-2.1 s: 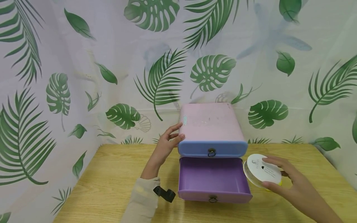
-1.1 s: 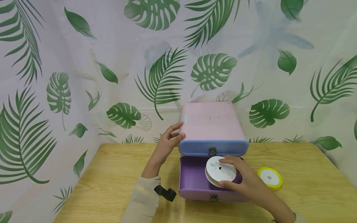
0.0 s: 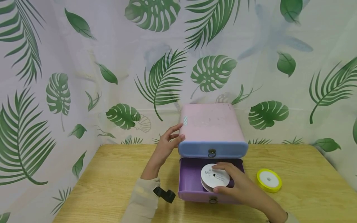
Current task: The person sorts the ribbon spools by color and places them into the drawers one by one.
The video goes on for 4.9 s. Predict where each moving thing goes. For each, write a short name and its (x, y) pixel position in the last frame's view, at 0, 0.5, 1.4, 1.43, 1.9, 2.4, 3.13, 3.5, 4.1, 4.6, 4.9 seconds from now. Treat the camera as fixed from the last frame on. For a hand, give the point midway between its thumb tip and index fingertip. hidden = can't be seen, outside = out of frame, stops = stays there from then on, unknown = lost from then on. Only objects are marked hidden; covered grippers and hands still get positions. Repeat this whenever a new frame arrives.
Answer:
right hand: (215, 173) (215, 173) (229, 183) (230, 184) (233, 199) (231, 204) (222, 203) (220, 202) (215, 198) (214, 190) (214, 185)

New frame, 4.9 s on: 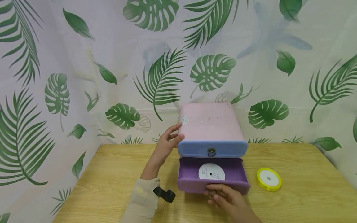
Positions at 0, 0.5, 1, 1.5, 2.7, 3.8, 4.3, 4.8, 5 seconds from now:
purple drawer with ring pull: (213, 177) (213, 173) (212, 169) (211, 165) stops
right hand: (213, 184) (213, 176) (211, 168) (211, 163) (211, 161) (214, 173) (212, 174) (207, 172) (208, 172)

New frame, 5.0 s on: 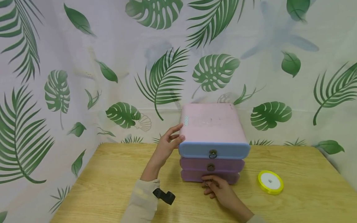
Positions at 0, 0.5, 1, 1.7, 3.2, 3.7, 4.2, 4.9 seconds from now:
purple drawer with ring pull: (210, 177) (210, 178) (210, 180) (211, 185) hidden (212, 196) stops
right hand: (208, 174) (209, 176) (209, 180) (208, 186) unknown

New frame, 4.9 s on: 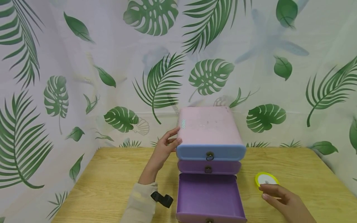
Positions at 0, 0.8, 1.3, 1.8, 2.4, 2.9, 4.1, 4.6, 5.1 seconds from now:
yellow ribbon spool: (267, 181) (267, 181) (267, 183) (267, 183) (267, 183) (267, 182) (226, 191) (215, 193) (211, 195)
right hand: (259, 184) (262, 179) (262, 179) (262, 179) (263, 180) (263, 180) (227, 190) (217, 192) (213, 193)

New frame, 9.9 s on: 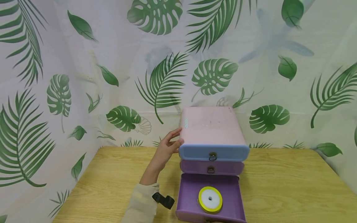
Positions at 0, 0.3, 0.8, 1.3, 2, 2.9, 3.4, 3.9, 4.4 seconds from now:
purple drawer with ring pull: hidden hidden (211, 197) (211, 193) (211, 191) (212, 186) (211, 182) stops

